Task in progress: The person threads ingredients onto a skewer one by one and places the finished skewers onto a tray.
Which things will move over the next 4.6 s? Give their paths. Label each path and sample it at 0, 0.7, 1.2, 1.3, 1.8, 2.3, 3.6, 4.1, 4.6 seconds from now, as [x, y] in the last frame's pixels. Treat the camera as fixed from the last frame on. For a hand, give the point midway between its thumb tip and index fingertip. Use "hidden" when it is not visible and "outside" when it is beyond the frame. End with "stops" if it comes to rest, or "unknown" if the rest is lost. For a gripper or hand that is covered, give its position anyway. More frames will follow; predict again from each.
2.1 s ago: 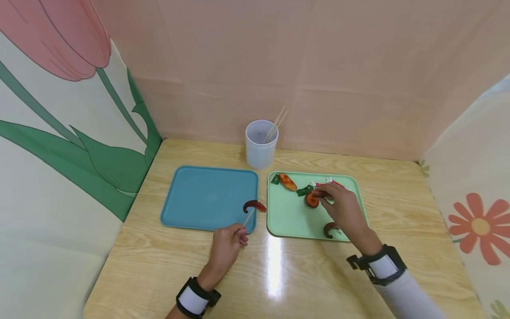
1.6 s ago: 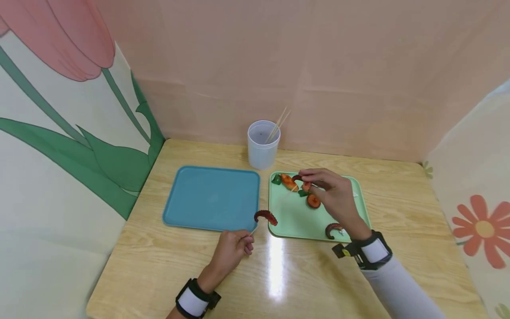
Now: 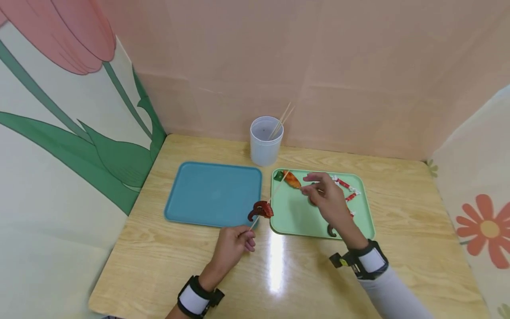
dark red toy octopus tentacle: [331, 229] [331, 229] [332, 226] [330, 225] [314, 197] [296, 170] [285, 167] [281, 171] [265, 186]
right hand: [320, 182] [347, 227] [347, 224] [345, 223] [330, 199] [313, 173] [302, 167] [298, 171] [285, 189]

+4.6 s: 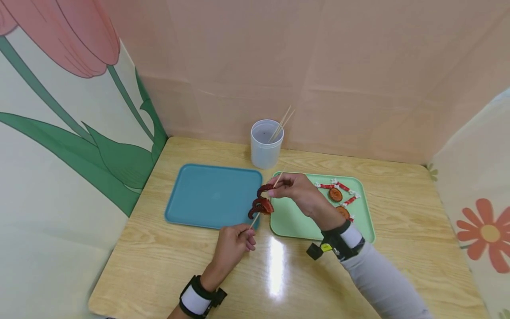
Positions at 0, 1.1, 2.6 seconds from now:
wooden skewer: [265, 204] [190, 185] [192, 173]
dark red toy octopus tentacle: [258, 209] [188, 189] hidden
dark red toy octopus tentacle: [261, 203] [190, 183] hidden
dark red toy octopus tentacle: [265, 188] [192, 178] [194, 178]
left hand: [268, 232] [202, 210] [210, 180]
right hand: [285, 191] [316, 206] [319, 178]

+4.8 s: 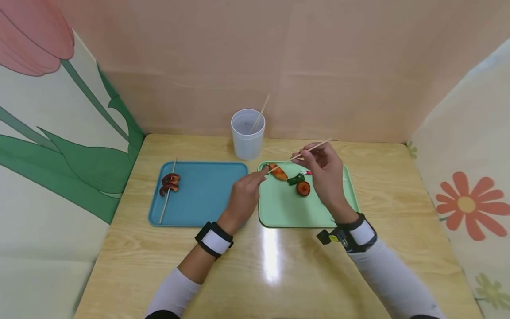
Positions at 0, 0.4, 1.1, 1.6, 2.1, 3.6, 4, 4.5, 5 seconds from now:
wooden skewer: [297, 157] [269, 176] [265, 189] [275, 189] [276, 183] [265, 185] [264, 185] [266, 179] [265, 160]
round orange-brown toy mushroom: [303, 189] [303, 189] [302, 186] [299, 164] [294, 154] [280, 159] [276, 160] [274, 148] [261, 166]
left hand: [278, 172] [266, 191] [261, 208] [268, 213] [268, 211] [264, 211] [266, 214] [272, 210] [267, 199]
right hand: [317, 150] [310, 177] [310, 185] [307, 162] [306, 149] [287, 158] [284, 158] [281, 146] [268, 163]

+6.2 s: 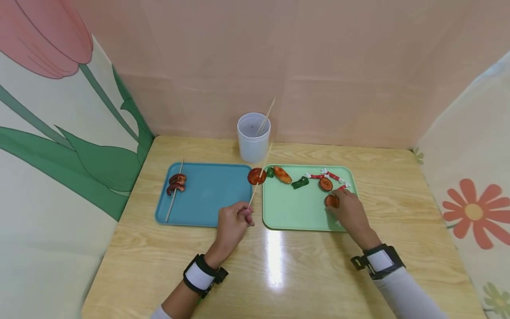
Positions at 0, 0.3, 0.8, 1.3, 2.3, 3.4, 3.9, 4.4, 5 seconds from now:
wooden skewer: [260, 176] [259, 178] [276, 186] [280, 189] [280, 182] [269, 175] [265, 185] [264, 185] [276, 189]
round orange-brown toy mushroom: [257, 176] [255, 177] [273, 186] [275, 190] [277, 182] [258, 191] [255, 201] [253, 202] [261, 206]
round orange-brown toy mushroom: [331, 201] [332, 197] [306, 170] [298, 159] [286, 167] [267, 177] [264, 187] [262, 188] [272, 193]
round orange-brown toy mushroom: [325, 183] [325, 183] hidden hidden hidden hidden [327, 182] [329, 178] [298, 158]
left hand: [263, 211] [263, 211] [275, 220] [276, 223] [277, 217] [268, 207] [264, 216] [263, 217] [269, 222]
right hand: [343, 201] [340, 195] [316, 169] [309, 159] [298, 163] [305, 167] [338, 184] [338, 178] [310, 158]

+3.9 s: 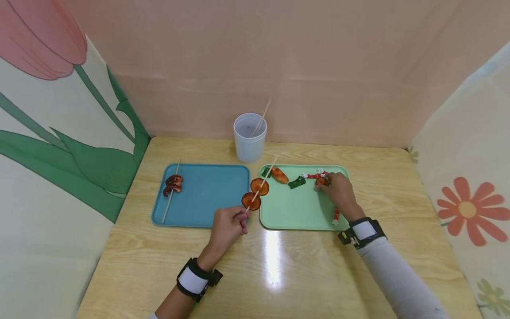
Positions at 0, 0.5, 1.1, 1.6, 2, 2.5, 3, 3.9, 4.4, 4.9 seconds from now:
wooden skewer: [261, 185] [260, 185] [272, 189] [269, 187] [270, 187] [270, 184] [252, 185] [193, 186] [193, 185] [198, 176]
round orange-brown toy mushroom: [251, 201] [249, 202] [258, 206] [258, 204] [258, 205] [257, 202] [242, 202] [190, 200] [189, 198] hidden
round orange-brown toy mushroom: [260, 187] [258, 188] [268, 193] [268, 189] [267, 190] [267, 188] [250, 187] [193, 187] stops
round orange-brown toy mushroom: [323, 182] [325, 178] [293, 158] [286, 160] [283, 164] [279, 167] [256, 171] [196, 176] stops
left hand: [261, 216] [260, 217] [266, 221] [267, 218] [268, 219] [267, 218] [252, 217] [203, 210] [194, 209] [210, 185]
right hand: [334, 183] [334, 177] [305, 158] [298, 162] [295, 164] [291, 167] [275, 170] [264, 195] [265, 195] [264, 185]

